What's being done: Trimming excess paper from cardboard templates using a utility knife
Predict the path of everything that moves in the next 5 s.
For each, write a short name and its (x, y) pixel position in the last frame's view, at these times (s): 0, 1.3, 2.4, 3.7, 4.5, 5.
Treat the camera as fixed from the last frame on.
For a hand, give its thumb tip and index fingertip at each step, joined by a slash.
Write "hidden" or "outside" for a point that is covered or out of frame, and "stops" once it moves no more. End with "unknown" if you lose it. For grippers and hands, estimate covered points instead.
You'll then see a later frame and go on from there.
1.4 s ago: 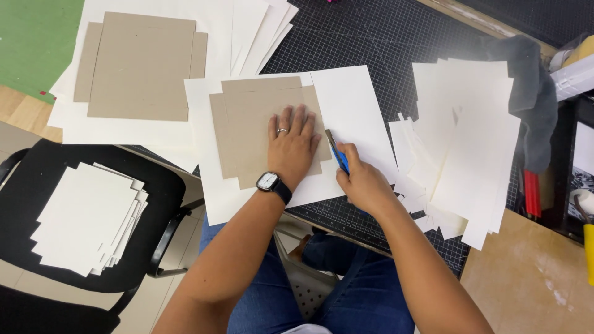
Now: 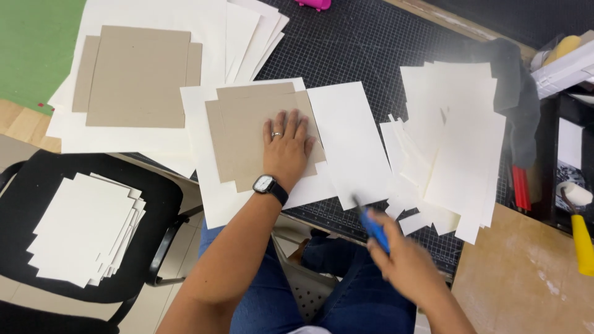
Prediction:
blue utility knife: (373, 227) (330, 194) (347, 230) (427, 158) (353, 107) (353, 126)
brown cardboard template backed with white paper: (263, 137) (263, 137) (263, 137) (218, 117) (217, 183) (211, 187)
wide white paper offcut: (351, 144) (372, 127) (372, 127) (372, 127) (362, 102) (364, 108)
left hand: (313, 138)/(304, 118) (306, 157)/(301, 133) (305, 151)/(301, 132) (165, 90)/(162, 92) (169, 171)/(173, 166) (161, 179)/(166, 173)
right hand: (371, 247)/(374, 213) (328, 209)/(328, 184) (347, 247)/(346, 220) (405, 157)/(420, 161) (331, 123)/(352, 113) (340, 143)/(354, 123)

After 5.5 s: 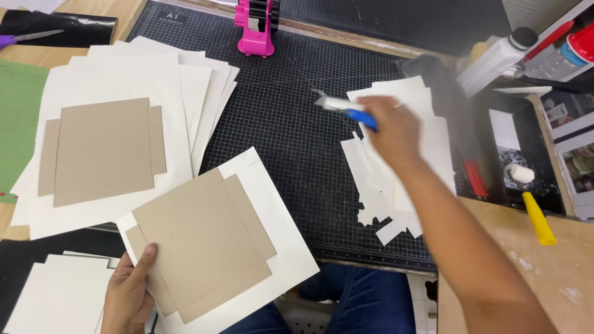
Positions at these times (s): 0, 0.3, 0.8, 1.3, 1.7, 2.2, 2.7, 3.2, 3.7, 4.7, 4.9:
blue utility knife: (360, 116) (423, 131) (422, 142) (335, 216) (308, 161) (299, 149) (298, 152) (313, 176) (332, 209) (354, 178) (320, 166)
brown cardboard template backed with white paper: (201, 244) (223, 225) (256, 190) (254, 178) stops
wide white paper offcut: (357, 106) (398, 123) stops
left hand: (150, 247)/(154, 239) (176, 222)/(177, 218) (212, 178)/(174, 163) (282, 199)/(281, 181) (293, 173)/(285, 155) stops
right hand: (365, 120)/(359, 104) (418, 138)/(422, 131) (396, 154)/(420, 151) (332, 232)/(339, 205) (306, 173)/(306, 148) (300, 161)/(296, 140) (302, 165)/(298, 148) (316, 190)/(311, 171) (337, 226)/(331, 205) (351, 192)/(351, 169) (316, 178)/(317, 155)

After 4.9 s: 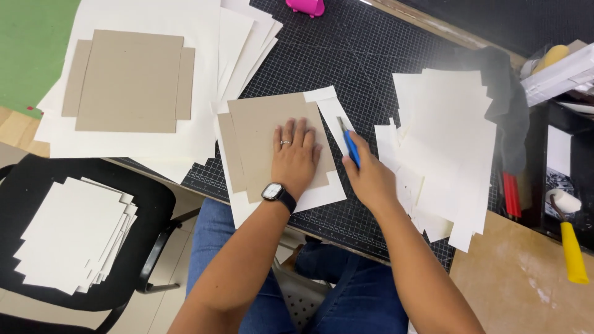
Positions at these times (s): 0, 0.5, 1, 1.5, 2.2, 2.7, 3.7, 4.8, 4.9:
blue utility knife: (351, 147) (369, 130) (343, 201) (341, 202) (352, 234) (385, 193) (373, 188) (381, 202) (373, 208)
brown cardboard template backed with white paper: (275, 148) (275, 148) (275, 148) (275, 148) (275, 148) (276, 146) (314, 146) (294, 138) (307, 146)
long narrow white paper strip: (344, 139) (362, 144) (363, 144) (363, 144) (363, 144) (376, 142) (380, 136) stops
small white paper tab: hidden (321, 94) (321, 94) (321, 94) (321, 94) (320, 94) (331, 81) (285, 210) (286, 207)
left hand: (320, 148)/(312, 131) (320, 148)/(313, 131) (321, 147)/(312, 131) (320, 147)/(312, 131) (319, 144)/(312, 130) (307, 152)/(307, 138) (294, 124)/(281, 100) (345, 88)/(353, 86) (358, 91)/(388, 84)
right hand: (344, 158)/(350, 134) (363, 145)/(370, 121) (340, 218)/(344, 189) (339, 219)/(341, 191) (352, 255)/(352, 223) (376, 210)/(380, 185) (373, 190)/(389, 177) (370, 217)/(390, 190) (362, 224)/(380, 194)

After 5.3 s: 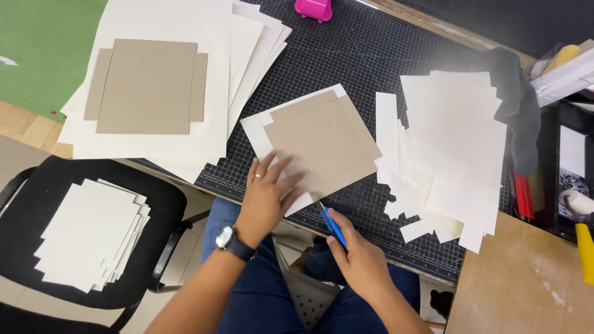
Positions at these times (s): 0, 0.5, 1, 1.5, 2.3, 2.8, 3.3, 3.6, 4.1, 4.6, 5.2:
blue utility knife: (334, 227) (328, 223) (325, 215) (330, 227) (417, 232) (383, 200) (381, 199) (378, 187) (376, 185) (372, 179) (392, 144)
brown cardboard template backed with white paper: (321, 146) (318, 145) (318, 145) (318, 145) (321, 144) (309, 140) (322, 128) stops
small white paper tab: (299, 204) (299, 202) (299, 202) (299, 202) (397, 208) hidden hidden hidden hidden hidden hidden
left hand: (302, 191)/(303, 175) (301, 196)/(300, 179) (300, 194)/(299, 178) (300, 195)/(299, 179) (368, 174)/(370, 154) (343, 175)/(354, 165) (338, 158)/(347, 149) (338, 168)/(340, 152) (349, 167)/(348, 162) (353, 166)/(348, 162) (323, 147)/(315, 132)
right hand: (330, 239)/(331, 209) (325, 237)/(327, 208) (326, 235)/(322, 204) (332, 246)/(330, 214) (411, 245)/(419, 221) (380, 217)/(383, 192) (379, 215)/(383, 192) (375, 204)/(379, 183) (371, 200)/(375, 180) (372, 195)/(371, 176) (380, 159)/(393, 137)

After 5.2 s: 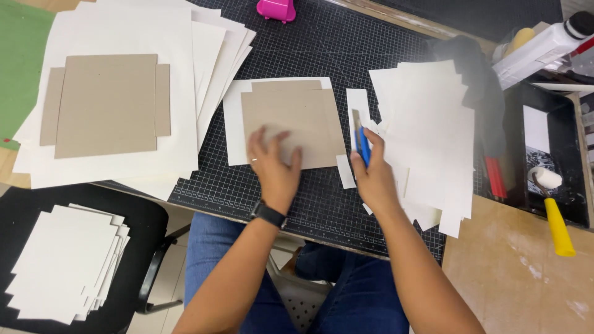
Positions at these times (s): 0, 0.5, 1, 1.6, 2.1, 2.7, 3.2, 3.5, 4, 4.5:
blue utility knife: (363, 142) (332, 185) (313, 228) (307, 225) (306, 224) (312, 225) (325, 243) (410, 229) (345, 155) (376, 179)
brown cardboard template backed with white paper: (292, 127) (297, 146) (294, 148) (294, 149) (294, 149) (294, 149) (294, 149) (294, 149) (293, 148) (269, 165)
small white paper tab: (346, 172) (300, 216) (276, 216) (277, 216) (277, 216) (277, 216) (300, 228) (390, 198) hidden hidden
left hand: (297, 150)/(287, 135) (279, 117)/(269, 106) (278, 193)/(281, 175) (282, 200)/(279, 179) (282, 201)/(279, 179) (282, 201)/(279, 178) (274, 194)/(279, 178) (272, 192)/(274, 177) (265, 149)/(238, 139) (235, 147)/(217, 122)
right hand: (353, 157)/(363, 134) (321, 200)/(334, 173) (314, 243)/(310, 215) (309, 242)/(308, 214) (307, 244)/(307, 214) (319, 250)/(310, 221) (325, 259)/(320, 230) (407, 244)/(409, 220) (340, 170)/(346, 144) (368, 193)/(379, 169)

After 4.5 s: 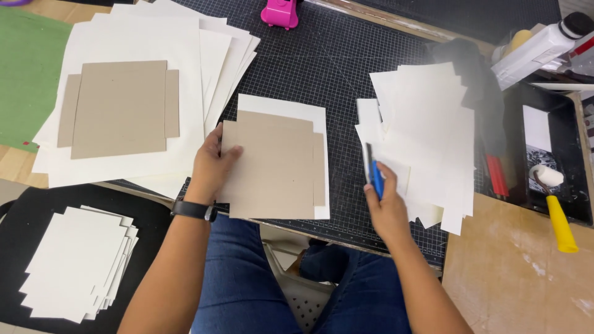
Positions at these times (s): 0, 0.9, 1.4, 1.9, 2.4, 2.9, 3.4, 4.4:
blue utility knife: (376, 176) (356, 201) (330, 184) (303, 216) (297, 219) (296, 212) (314, 224) (362, 213)
brown cardboard template backed with white paper: (272, 165) (276, 162) (285, 154) (285, 144) (283, 144) (283, 144) (284, 146) (296, 158)
left hand: (239, 147)/(222, 124) (313, 184)/(307, 162) (261, 127)/(249, 115) (270, 184)/(275, 174) (271, 192)/(272, 175) (271, 193)/(272, 175) (272, 184)/(270, 177) (320, 195)/(321, 181)
right hand: (368, 190)/(379, 167) (353, 216)/(355, 192) (327, 182)/(339, 164) (302, 230)/(300, 205) (297, 233)/(295, 207) (299, 234)/(294, 206) (317, 243)/(314, 212) (356, 225)/(363, 202)

